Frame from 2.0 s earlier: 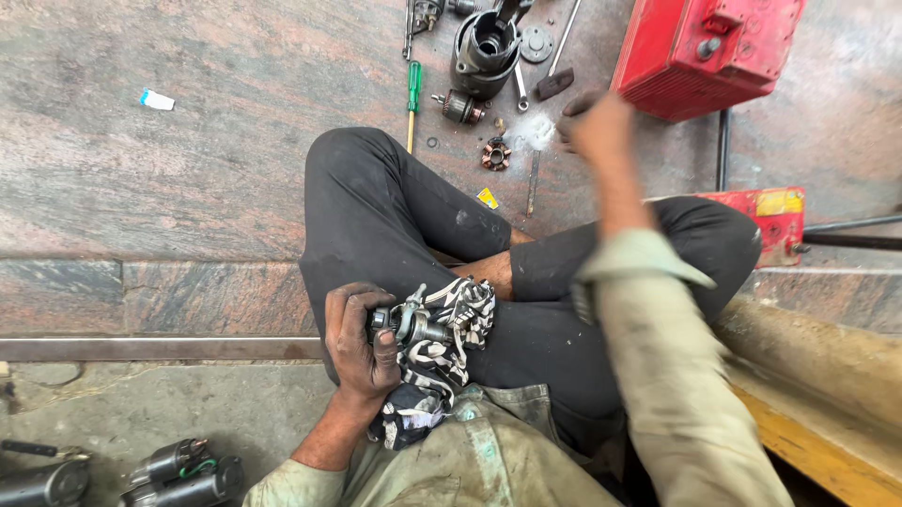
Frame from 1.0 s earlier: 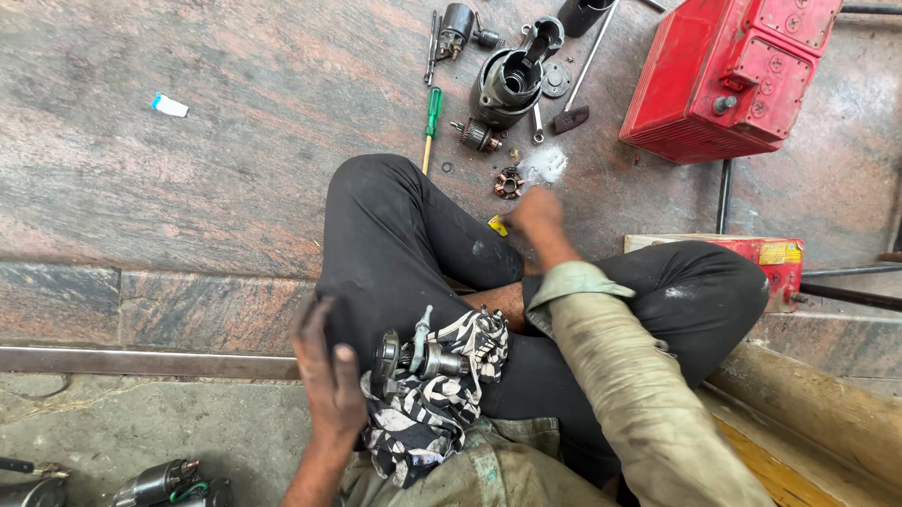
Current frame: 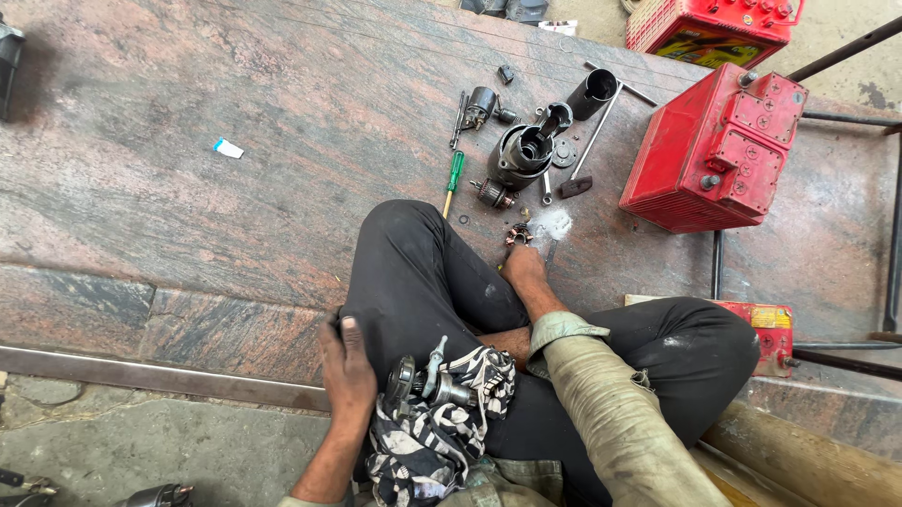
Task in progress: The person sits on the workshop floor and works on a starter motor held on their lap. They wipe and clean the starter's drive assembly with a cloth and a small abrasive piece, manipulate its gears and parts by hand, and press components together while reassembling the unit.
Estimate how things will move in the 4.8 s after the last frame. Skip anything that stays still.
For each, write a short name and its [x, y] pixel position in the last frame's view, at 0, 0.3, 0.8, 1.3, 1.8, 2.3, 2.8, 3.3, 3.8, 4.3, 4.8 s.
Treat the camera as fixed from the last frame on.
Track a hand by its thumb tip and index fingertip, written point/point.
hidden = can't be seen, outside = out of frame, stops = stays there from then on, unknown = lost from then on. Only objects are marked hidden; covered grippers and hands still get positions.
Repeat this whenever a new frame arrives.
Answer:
small piece of card: [228, 148] [228, 148] [228, 148] [228, 148] [228, 148] [228, 148] [256, 171] [456, 282] [570, 372] [530, 324] [545, 317]
left hand: [351, 322]/[339, 314] [357, 320]/[338, 313] [362, 315]/[336, 310] [362, 316]/[338, 308] [379, 300]/[349, 289] [225, 131]/[190, 115] [270, 154]/[241, 151] [444, 288]/[435, 257] [563, 390]/[525, 377] [537, 366]/[540, 356] [547, 362]/[536, 315]
right hand: [494, 267]/[505, 254] [480, 254]/[481, 237] [492, 244]/[490, 239] [451, 247]/[452, 239] [477, 282]/[486, 251] [496, 279]/[507, 253] [499, 289]/[509, 260] [484, 312]/[487, 280] [571, 360]/[582, 361] [557, 364]/[546, 344] [563, 338]/[553, 324]

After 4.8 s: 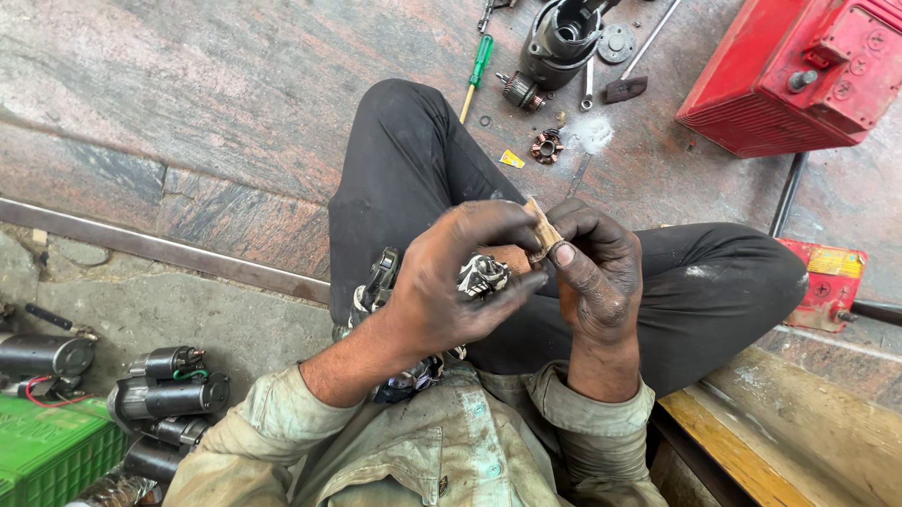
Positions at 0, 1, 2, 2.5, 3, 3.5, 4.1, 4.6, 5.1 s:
small piece of card: [543, 225] [526, 231] [520, 247] [503, 221] [499, 247] [511, 248] [546, 275] [556, 284] [552, 287]
brown cardboard strip: hidden hidden hidden hidden [477, 226] [339, 100] hidden hidden hidden
left hand: [534, 273]/[522, 214] [515, 254]/[504, 206] [503, 244]/[460, 214] [490, 236]/[459, 213] [460, 208]/[416, 181] [372, 152]/[339, 107] [546, 273]/[540, 267] [557, 286]/[554, 281] [557, 293]/[555, 289]
right hand: [562, 253]/[554, 237] [516, 260]/[527, 251] [537, 262]/[540, 257] [501, 268]/[514, 219] [512, 269]/[523, 263] [524, 268]/[538, 267] [685, 323]/[742, 304] [585, 325]/[606, 292] [565, 298]/[571, 290]

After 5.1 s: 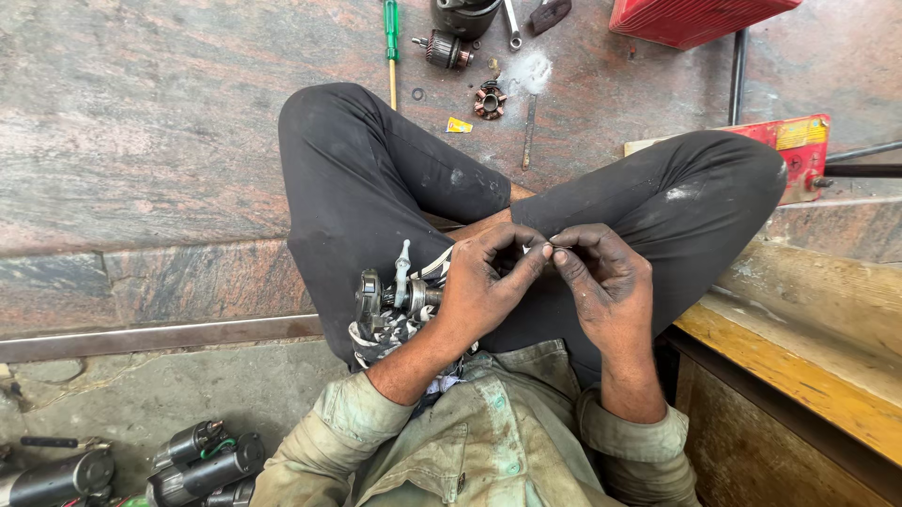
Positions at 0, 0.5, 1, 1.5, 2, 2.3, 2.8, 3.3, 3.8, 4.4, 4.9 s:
starter drive gear assembly with fork lever: [393, 297] [393, 297] [393, 297] [393, 297] [393, 297] [393, 297] [393, 297] [393, 297] [382, 305] [376, 328] [380, 308]
small piece of card: [540, 249] [540, 252] [558, 247] [524, 254] [518, 244] [522, 240] [539, 253] [501, 248] [453, 282] [456, 321] [459, 308]
white card scrap: hidden hidden [463, 182] [427, 75] stops
left hand: [545, 252]/[543, 247] [531, 238]/[537, 243] [520, 224]/[470, 170] [515, 253]/[507, 248] [513, 250]/[504, 245] [515, 240]/[517, 244] [486, 214]/[494, 221] [355, 219]/[305, 171] [383, 324]/[379, 255] [395, 352]/[374, 291] [411, 319]/[374, 280]
right hand: [555, 253]/[558, 243] [548, 245]/[556, 247] [564, 245]/[573, 223] [529, 261]/[548, 214] [521, 256]/[522, 239] [526, 254]/[530, 241] [548, 256]/[551, 247] [514, 249]/[506, 237] [465, 281]/[461, 270] [469, 319]/[462, 307] [468, 309]/[465, 291]

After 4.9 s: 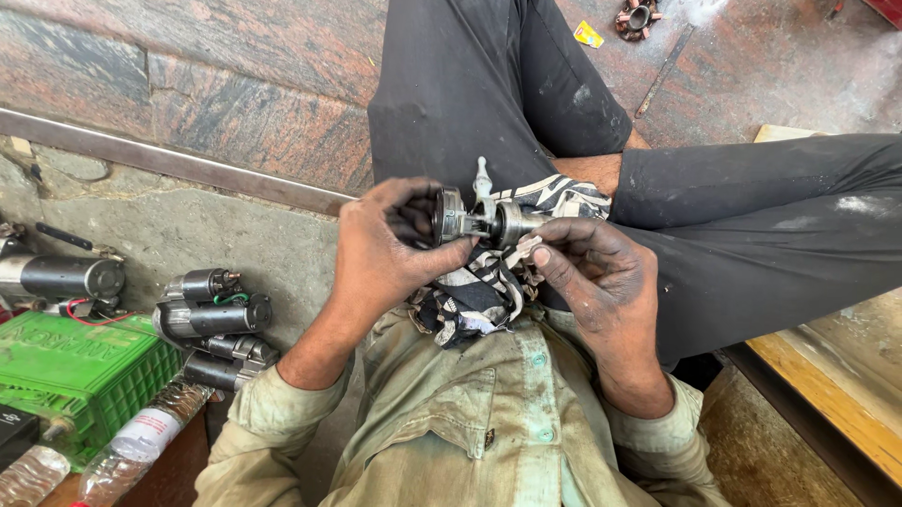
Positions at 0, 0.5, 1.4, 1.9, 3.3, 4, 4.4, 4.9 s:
small piece of card: [527, 248] [502, 195] [513, 193] [516, 201] hidden hidden hidden hidden
left hand: [473, 242]/[443, 186] [482, 224]/[433, 244] [477, 226]/[442, 238] [478, 248]/[447, 232] [493, 235]/[453, 225] [479, 227]/[443, 162] [476, 240]/[444, 180] [465, 259]/[463, 210]
right hand: [538, 252]/[540, 232] [518, 194]/[519, 169] [530, 190]/[509, 183] [526, 199]/[512, 192] [523, 190]/[522, 177] [520, 197]/[514, 182] [530, 233]/[521, 223] [544, 246]/[546, 236]

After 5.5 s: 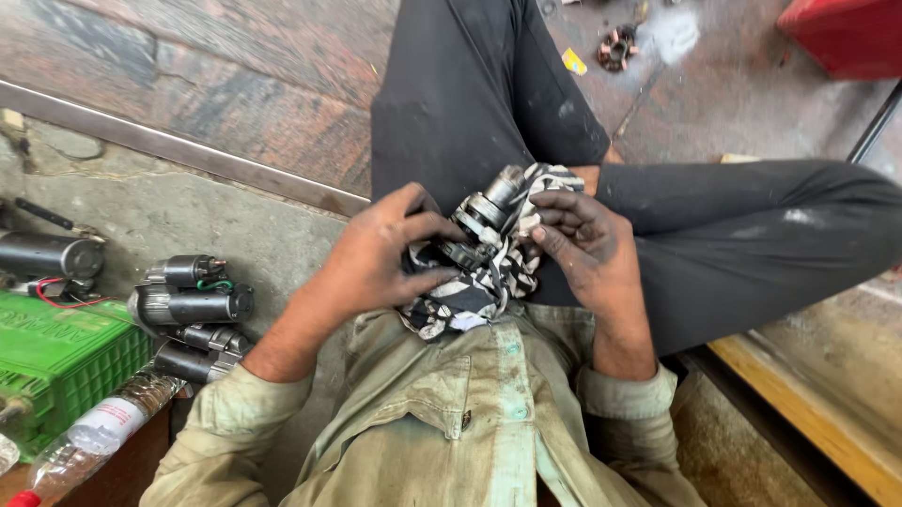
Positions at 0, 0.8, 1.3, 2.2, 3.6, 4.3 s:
starter drive gear assembly with fork lever: [479, 221] [500, 214] [486, 225] [486, 210] [478, 220] [480, 211]
small piece of card: [530, 224] [551, 240] [527, 241] [509, 252] [501, 246] [500, 239]
left hand: [442, 276]/[452, 237] [514, 263]/[511, 214] [475, 293]/[471, 225] [476, 230]/[476, 203] [497, 272]/[453, 201] [484, 263]/[452, 181]
right hand: [540, 230]/[538, 205] [560, 239]/[557, 224] [539, 238]/[533, 229] [517, 253]/[514, 241] [509, 245]/[512, 214] [516, 233]/[533, 219]

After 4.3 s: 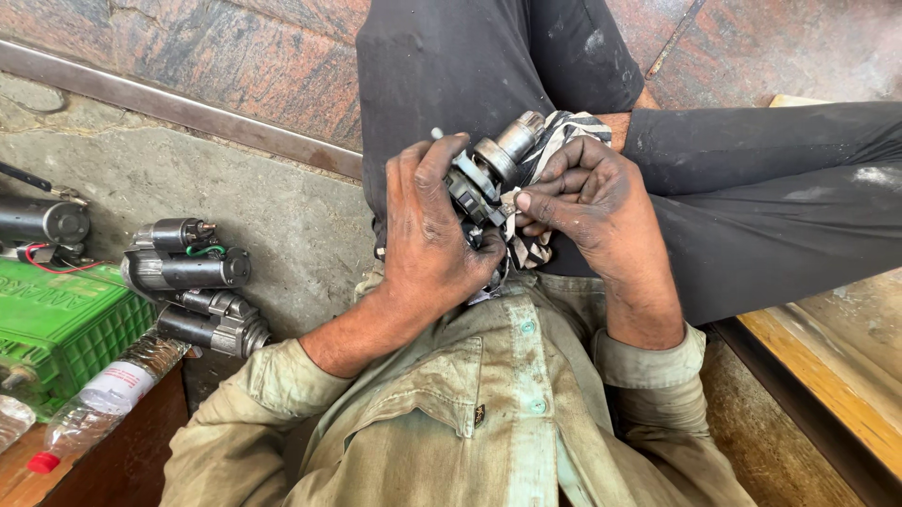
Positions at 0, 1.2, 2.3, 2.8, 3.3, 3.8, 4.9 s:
starter drive gear assembly with fork lever: [488, 170] [479, 105] stops
small piece of card: [510, 200] [494, 190] [473, 155] [477, 145] [487, 150] [484, 150] [476, 148]
small dark starter part: hidden [476, 199] [455, 152] [458, 146] [467, 146] [466, 146] [456, 142]
left hand: [492, 228]/[456, 136] [488, 267]/[487, 232] [450, 164]/[442, 146] [452, 157]/[440, 141] [457, 156]/[439, 136] [457, 157]/[435, 137] [452, 151]/[425, 133]
right hand: [528, 194]/[548, 177] [509, 188]/[523, 176] [488, 165]/[500, 160] [489, 152]/[503, 151] [501, 154]/[515, 151] [500, 151]/[531, 143] [494, 147]/[529, 141]

